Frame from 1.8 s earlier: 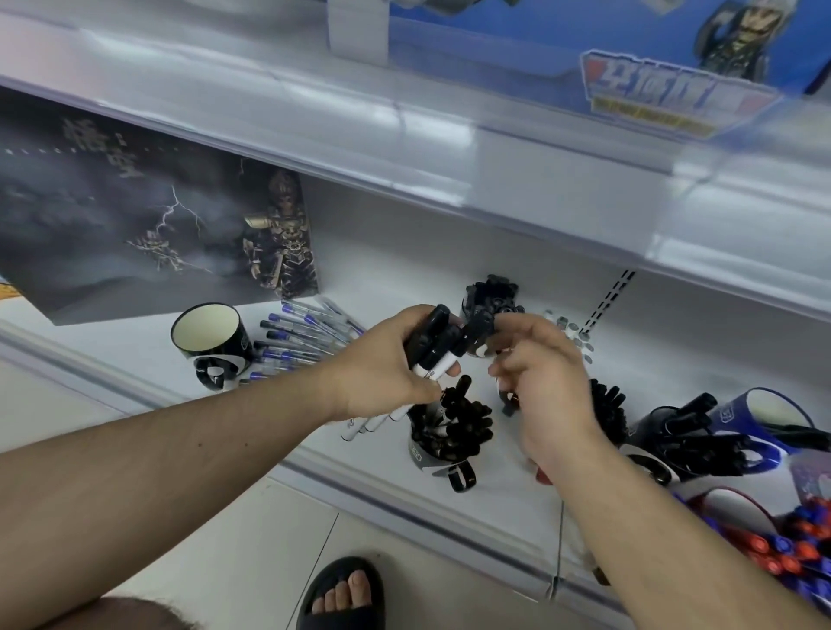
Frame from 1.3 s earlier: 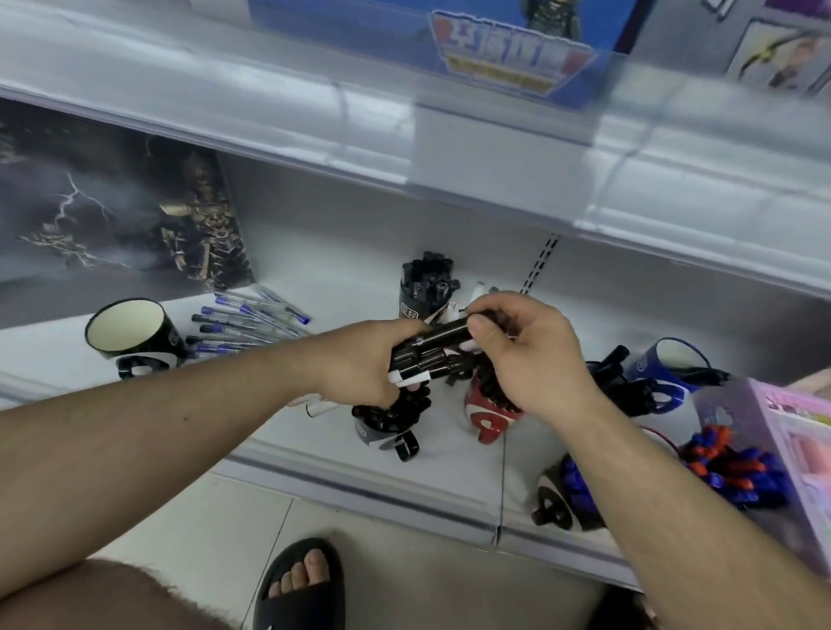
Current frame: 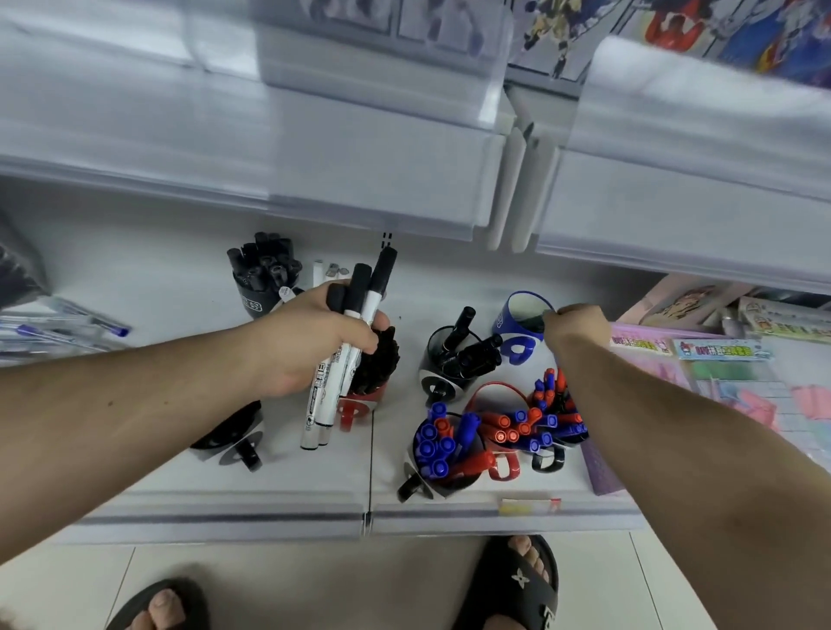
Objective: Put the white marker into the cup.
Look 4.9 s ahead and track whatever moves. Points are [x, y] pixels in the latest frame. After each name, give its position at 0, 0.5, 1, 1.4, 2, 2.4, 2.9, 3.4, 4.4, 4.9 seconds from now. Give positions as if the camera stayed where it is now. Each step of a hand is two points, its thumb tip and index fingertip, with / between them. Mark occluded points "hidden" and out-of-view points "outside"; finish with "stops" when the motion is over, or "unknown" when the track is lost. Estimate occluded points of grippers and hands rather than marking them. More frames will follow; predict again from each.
bunch of white markers with black caps: [340, 353] [338, 361] [220, 402] [147, 419] [133, 418] [140, 429] [192, 388] [187, 381] hidden hidden
black mug of black-capped markers: [230, 435] [230, 435] [230, 435] [230, 435] [230, 435] [230, 435] [230, 435] [230, 435] [230, 435] [214, 417]
left hand: [373, 350]/[389, 308] [365, 365]/[384, 315] [237, 403]/[285, 364] [171, 417]/[239, 353] [168, 383]/[189, 347] [187, 383]/[204, 323] [230, 346]/[234, 321] [148, 396]/[190, 350] [124, 417]/[147, 355] [117, 460]/[139, 410]
right hand: [557, 316]/[553, 329] [474, 279]/[463, 292] [279, 327]/[273, 296] [192, 352]/[192, 306] [158, 340]/[156, 310] [93, 333]/[146, 339] [185, 292]/[197, 299] [179, 329]/[211, 325] [131, 452]/[168, 352] [224, 458]/[250, 452]

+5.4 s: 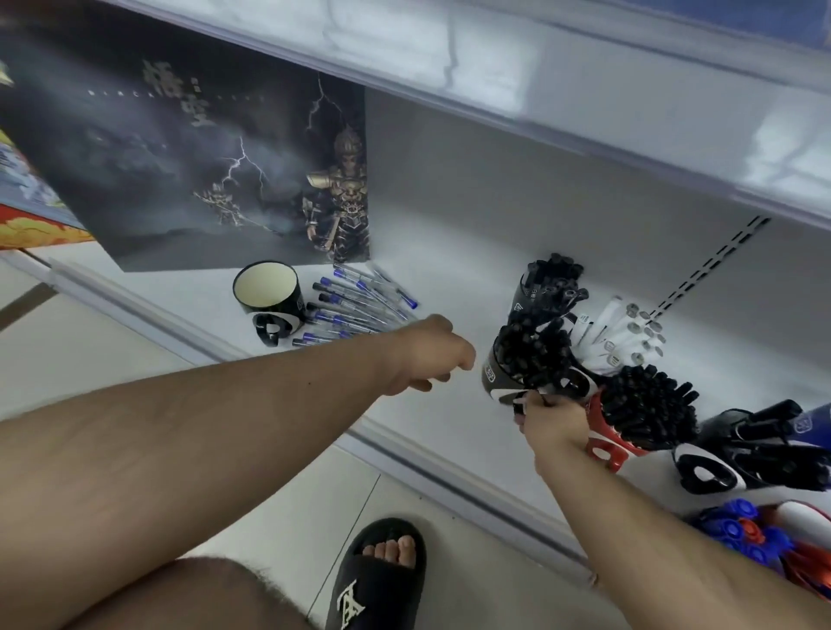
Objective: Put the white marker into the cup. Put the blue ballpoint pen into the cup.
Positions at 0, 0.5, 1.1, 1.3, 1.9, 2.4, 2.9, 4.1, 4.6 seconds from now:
black mug of black-capped markers: [523, 364] [527, 342] stops
black mug with cream interior: [270, 299] [259, 291] [264, 294] [271, 272] [447, 384] stops
bunch of clear ballpoint pens: [344, 318] [344, 318] [344, 318] [344, 318] [344, 318] [344, 318] [349, 334] [446, 281] [458, 329]
left hand: [469, 358]/[455, 329] [299, 312]/[271, 304] [257, 313]/[270, 325] [261, 300]/[278, 315] [435, 402]/[440, 427] [370, 366]/[395, 312] [343, 372]/[374, 314] [480, 332]/[477, 313] [477, 357]/[479, 355]
right hand: [529, 394]/[520, 408] [467, 397]/[463, 405] [435, 363]/[426, 365] [437, 361]/[429, 362] [480, 402]/[467, 391] [466, 373]/[459, 364] [439, 349]/[427, 349] [492, 294]/[489, 246] [453, 315]/[442, 316]

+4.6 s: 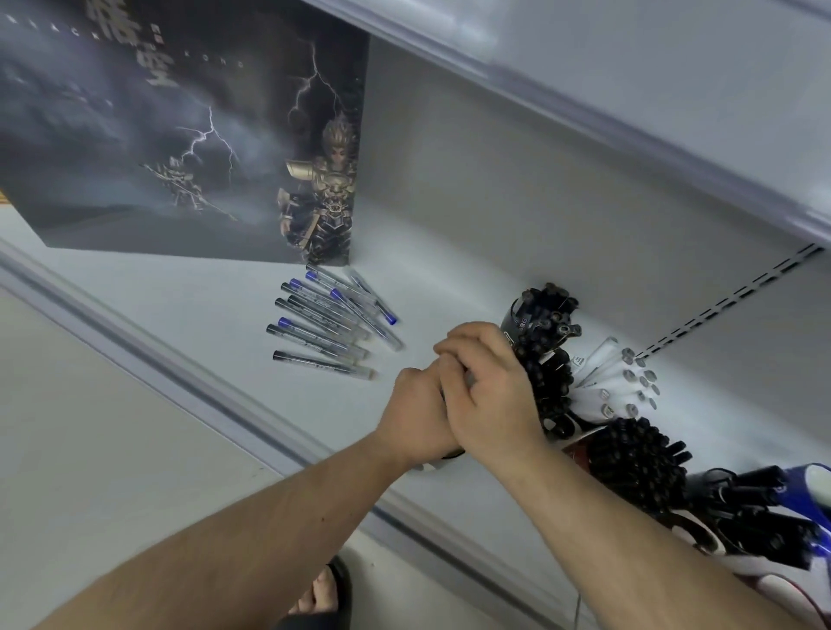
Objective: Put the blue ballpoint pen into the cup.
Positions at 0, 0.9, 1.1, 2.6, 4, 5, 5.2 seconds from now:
bunch of clear ballpoint pens: [461, 379] [459, 412] [459, 415] [452, 412] [511, 418] hidden hidden
bunch of clear ballpoint pens: [319, 335] [319, 335] [319, 335] [319, 335] [319, 335] [320, 347] [347, 375]
left hand: [468, 399]/[469, 394] [471, 441]/[458, 376] [450, 414]/[454, 388] [459, 401]/[444, 379] [341, 365]/[328, 346] [298, 389]/[298, 363] [317, 407]/[327, 356]
right hand: [449, 352]/[435, 350] [454, 449]/[456, 350] [487, 427]/[485, 360] [508, 408]/[506, 395] [356, 391]/[366, 362] [339, 374]/[355, 352] [370, 411]/[373, 393]

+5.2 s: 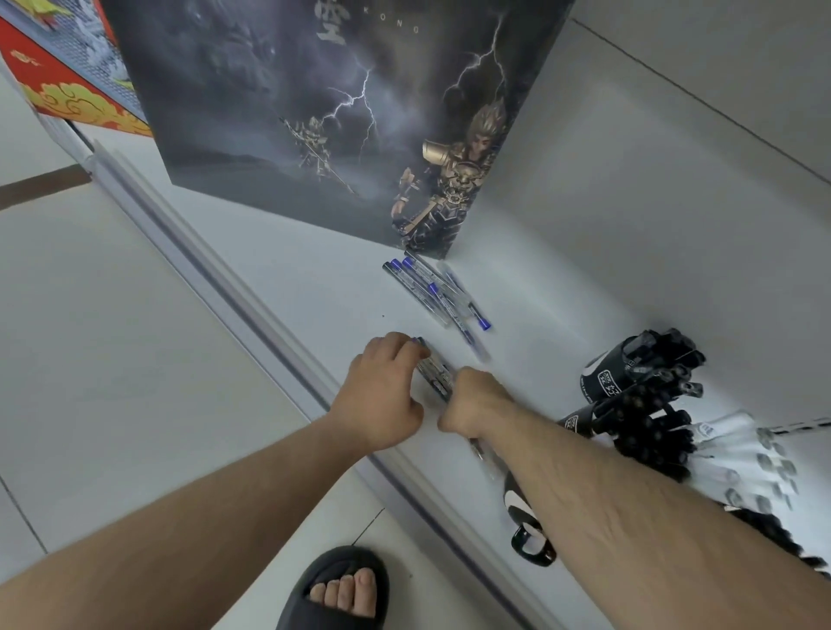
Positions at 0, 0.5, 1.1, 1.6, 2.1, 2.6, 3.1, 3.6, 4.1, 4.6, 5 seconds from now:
bunch of clear ballpoint pens: [441, 379] [588, 490] [654, 486] [556, 408] [600, 427] [672, 476] [673, 488] [586, 476] [572, 475] hidden hidden
bunch of clear ballpoint pens: [439, 296] [439, 296] [439, 296] [439, 296] [439, 296] [439, 296] [439, 296] [439, 296] [439, 296] [438, 293] [415, 285]
left hand: [407, 405]/[423, 353] [534, 482]/[539, 430] [608, 508]/[600, 475] [578, 424]/[562, 430] [629, 444]/[616, 454] [671, 510]/[655, 495] [677, 527]/[652, 451] [577, 544]/[555, 431] [580, 537]/[564, 423] [432, 345]/[431, 314] [410, 352]/[415, 322]
right hand: [451, 420]/[456, 402] [548, 444]/[537, 473] [674, 460]/[698, 455] [624, 484]/[634, 468] [619, 515]/[676, 437] [653, 472]/[659, 406] [718, 455]/[712, 458] [591, 500]/[610, 460] [574, 494]/[586, 408] [450, 346]/[471, 304] [411, 311]/[441, 274]

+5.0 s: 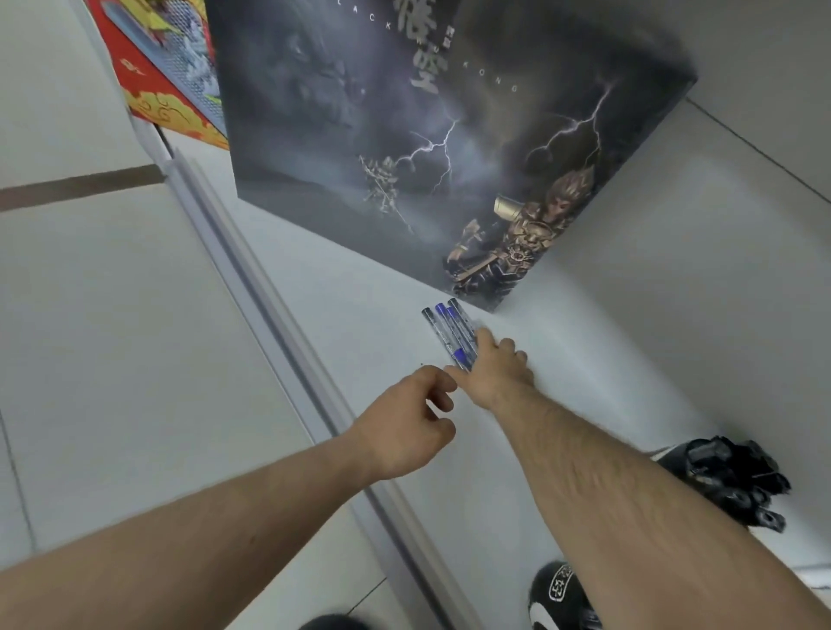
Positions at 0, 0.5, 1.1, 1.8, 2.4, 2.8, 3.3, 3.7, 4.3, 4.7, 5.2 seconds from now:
bunch of clear ballpoint pens: [454, 335] [448, 398] [642, 588] [629, 503] [598, 521] [622, 523] [655, 581] [588, 517] [622, 560] [634, 573] [652, 612]
left hand: [445, 420]/[455, 386] [431, 438]/[449, 387] [557, 525]/[588, 466] [603, 545]/[620, 516] [630, 529]/[603, 521] [648, 533]/[635, 510] [652, 599]/[642, 541] [614, 537]/[596, 515] [627, 572]/[625, 566] [633, 591]/[629, 577] [594, 613]/[616, 560]
right hand: [447, 365]/[484, 329] [463, 448]/[471, 408] [555, 525]/[539, 551] [733, 517]/[690, 497] [823, 581]/outside [602, 599]/[630, 572] [657, 535]/[682, 511] outside outside/[683, 602] [766, 629]/[749, 555] [722, 578]/[683, 553]

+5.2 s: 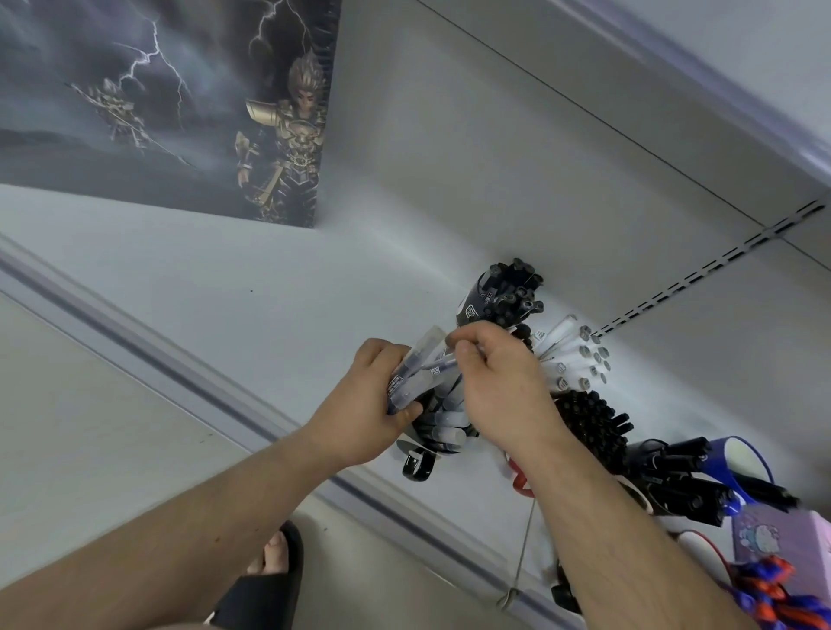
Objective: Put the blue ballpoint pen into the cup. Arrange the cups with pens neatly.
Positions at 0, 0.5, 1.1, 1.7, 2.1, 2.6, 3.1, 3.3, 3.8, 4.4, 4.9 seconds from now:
black mug with cream interior: [428, 435] [428, 435] [428, 435] [428, 435] [428, 435] [428, 435] [428, 435] [428, 435] [428, 435] [442, 420] [441, 420]
bunch of clear ballpoint pens: [418, 370] [429, 382] [445, 360] [366, 338] [398, 344] [462, 392] [572, 428] [536, 421] [439, 384] hidden hidden
left hand: [414, 404]/[418, 362] [424, 394]/[434, 359] [444, 377]/[442, 339] [391, 344]/[384, 336] [418, 360]/[403, 359] [454, 407]/[440, 404] [468, 440]/[432, 346] [477, 468]/[434, 345] [469, 456]/[427, 349] [458, 474]/[418, 385] [440, 460]/[421, 480]
right hand: [464, 334]/[442, 331] [450, 375]/[430, 363] [488, 355]/[491, 349] [449, 394]/[451, 364] [390, 429]/[427, 351] [439, 382]/[442, 377] [620, 427]/[612, 425] [573, 419]/[567, 412] [424, 391]/[441, 352] [449, 399]/[475, 342] [490, 464]/[492, 447]

